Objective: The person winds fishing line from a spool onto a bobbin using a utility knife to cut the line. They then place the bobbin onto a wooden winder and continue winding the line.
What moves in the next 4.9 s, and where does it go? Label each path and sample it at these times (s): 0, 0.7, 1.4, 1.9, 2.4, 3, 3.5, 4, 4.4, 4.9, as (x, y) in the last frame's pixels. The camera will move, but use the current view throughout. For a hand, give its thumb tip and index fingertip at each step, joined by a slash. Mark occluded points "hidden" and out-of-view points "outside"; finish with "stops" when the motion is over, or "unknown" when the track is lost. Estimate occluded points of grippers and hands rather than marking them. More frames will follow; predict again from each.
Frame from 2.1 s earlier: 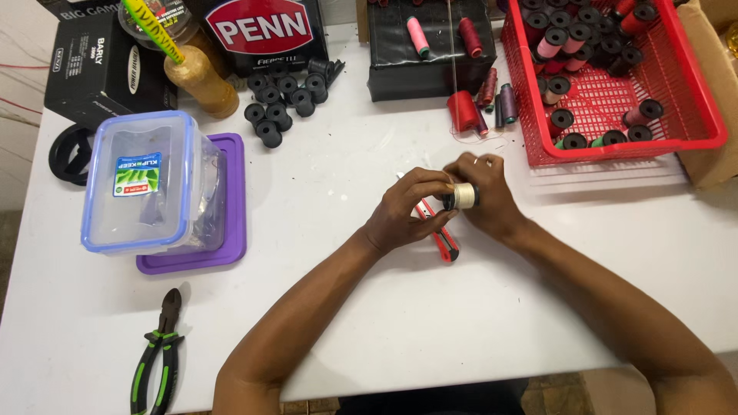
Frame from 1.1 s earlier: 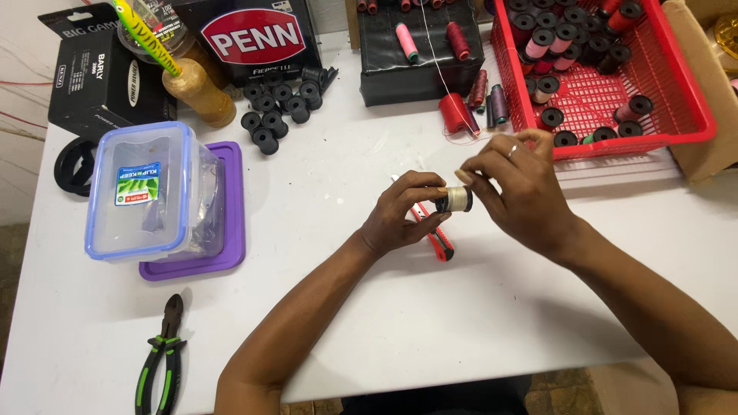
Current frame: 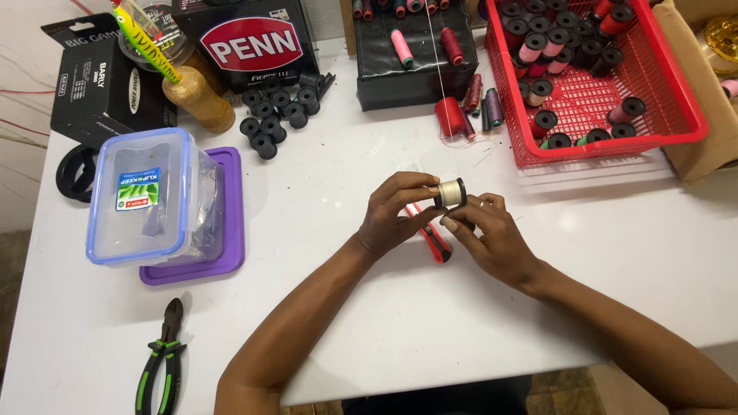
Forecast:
black bobbin with cream line: (451, 194) (456, 191) (463, 205) (452, 191) (461, 201) (459, 202) (449, 190) (453, 200) (456, 201) (445, 185)
left hand: (443, 208)/(440, 191) (443, 206)/(449, 201) (445, 216)/(453, 217) (436, 202)/(445, 203) (442, 211)/(451, 213) (441, 212)/(449, 210) (437, 204)/(439, 192) (443, 211)/(447, 199) (442, 213)/(445, 196) (436, 201)/(433, 179)
right hand: (448, 223)/(445, 225) (467, 232)/(467, 229) (452, 140)/(454, 141) (449, 209)/(447, 206) (467, 220)/(471, 216) (447, 163)/(447, 165) (448, 223)/(446, 220) (464, 194)/(464, 193) (444, 141)/(447, 143) (440, 222)/(441, 220)

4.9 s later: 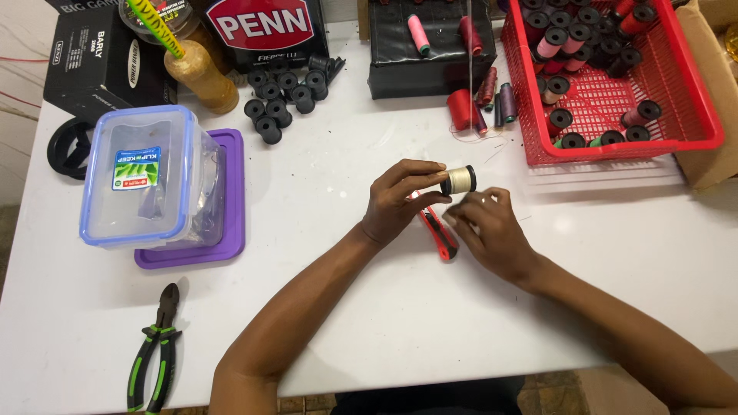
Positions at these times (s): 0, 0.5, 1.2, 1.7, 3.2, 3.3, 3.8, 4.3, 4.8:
black bobbin with cream line: (459, 180) (464, 191) (466, 189) (462, 185) (464, 184) (465, 186) (467, 193) (463, 184) (466, 184)
right hand: (449, 217)/(449, 216) (470, 202)/(471, 197) (453, 170)/(451, 173) (455, 222)/(454, 218) (459, 229)/(461, 226) (467, 228)/(469, 225) (464, 135)/(468, 133) (453, 191)/(453, 191) (472, 216)/(474, 213)

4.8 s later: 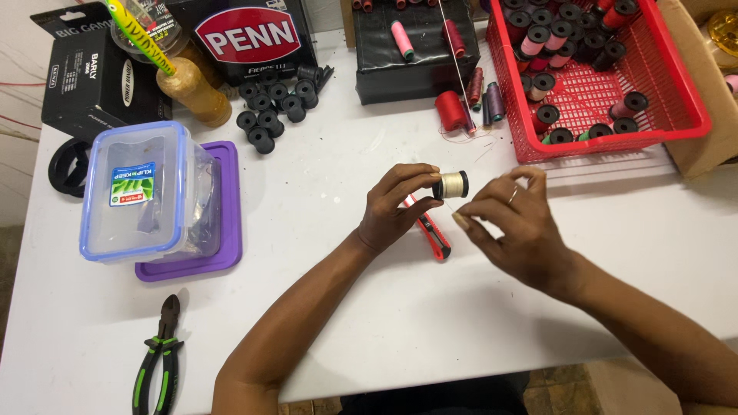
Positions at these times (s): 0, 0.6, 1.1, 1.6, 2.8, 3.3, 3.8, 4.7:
right hand: (459, 216)/(460, 213) (444, 129)/(448, 134) (442, 207)/(443, 207) (468, 203)/(474, 197) (456, 229)/(457, 227) (452, 145)/(457, 143) (442, 181)/(442, 179) (456, 161)/(459, 160)

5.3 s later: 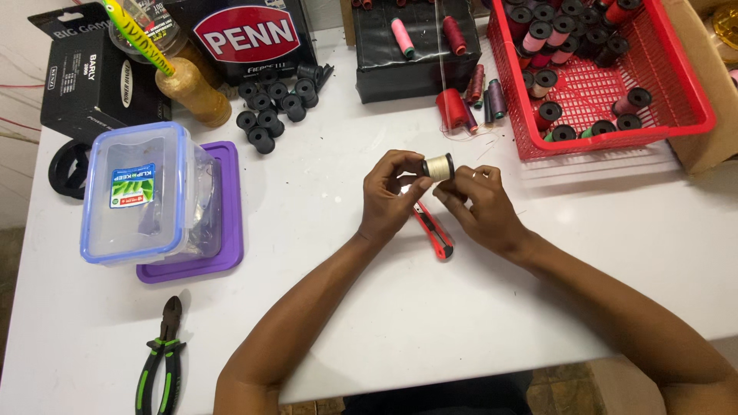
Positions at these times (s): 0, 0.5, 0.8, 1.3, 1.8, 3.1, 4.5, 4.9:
black bobbin with cream line: (438, 167) (444, 180) (446, 183) (451, 187) (455, 187) (436, 166) (436, 173) (440, 176)
left hand: (430, 177)/(422, 159) (435, 178)/(430, 164) (437, 180)/(433, 170) (444, 195)/(443, 170) (446, 196)/(444, 171) (428, 173)/(423, 153) (430, 177)/(423, 161) (434, 180)/(427, 166)
right hand: (441, 193)/(439, 194) (450, 185)/(453, 181) (452, 166)/(447, 167) (451, 163)/(446, 165) (455, 171)/(458, 171) (439, 207)/(440, 207) (437, 205)/(437, 203) (451, 207)/(455, 205)

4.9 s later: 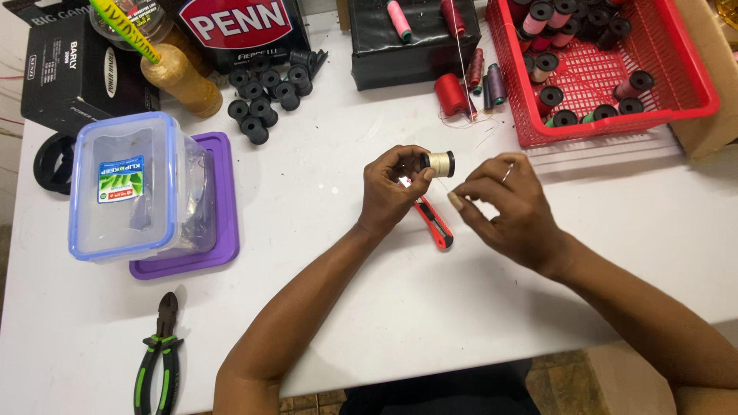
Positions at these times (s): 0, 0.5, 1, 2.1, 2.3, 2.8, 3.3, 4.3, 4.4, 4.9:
black bobbin with cream line: (439, 165) (442, 171) (437, 164) (442, 172) (444, 170) (453, 169) (451, 175) (459, 180) (458, 181) (451, 171)
left hand: (434, 169)/(426, 155) (436, 176)/(429, 160) (430, 165)/(424, 153) (438, 173)/(429, 164) (438, 171)/(433, 158) (447, 183)/(441, 148) (446, 187)/(441, 160) (449, 193)/(453, 173) (449, 193)/(452, 173) (440, 181)/(447, 171)
right hand: (451, 196)/(455, 194) (445, 118)/(448, 120) (433, 189)/(434, 186) (437, 127)/(434, 137) (441, 126)/(437, 136) (443, 128)/(439, 137) (437, 171)/(431, 169) (465, 143)/(471, 144) (459, 136)/(465, 137) (450, 188)/(449, 188)

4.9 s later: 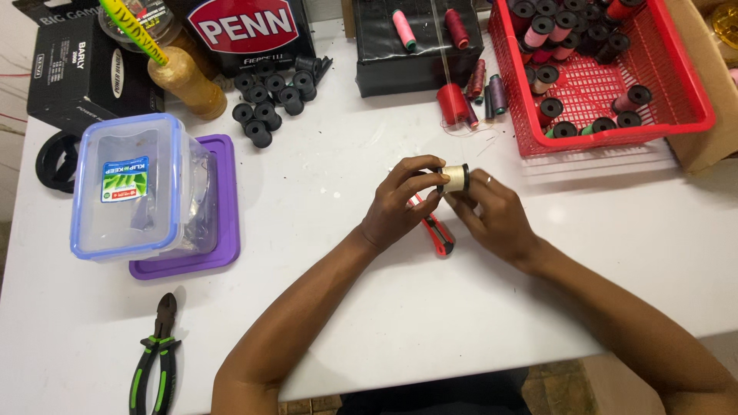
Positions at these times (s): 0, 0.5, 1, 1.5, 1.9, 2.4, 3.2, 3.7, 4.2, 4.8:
black bobbin with cream line: (453, 178) (455, 179) (464, 199) (459, 191) (467, 202) (458, 183) (446, 170) (448, 169) (438, 169) (382, 159)
left hand: (442, 187)/(449, 177) (441, 186)/(451, 185) (452, 203)/(464, 211) (446, 196)/(458, 207) (452, 206)/(463, 221) (437, 193)/(437, 166) (452, 190)/(441, 146) (457, 198)/(451, 157) (447, 183)/(444, 156) (395, 170)/(391, 143)
right hand: (451, 194)/(451, 195) (474, 223)/(477, 222) (463, 148)/(464, 150) (461, 217)/(461, 218) (476, 197)/(480, 194) (479, 169)/(473, 172) (460, 163)/(452, 164) (461, 160)/(456, 165) (455, 162)/(450, 164) (447, 135)/(447, 123)

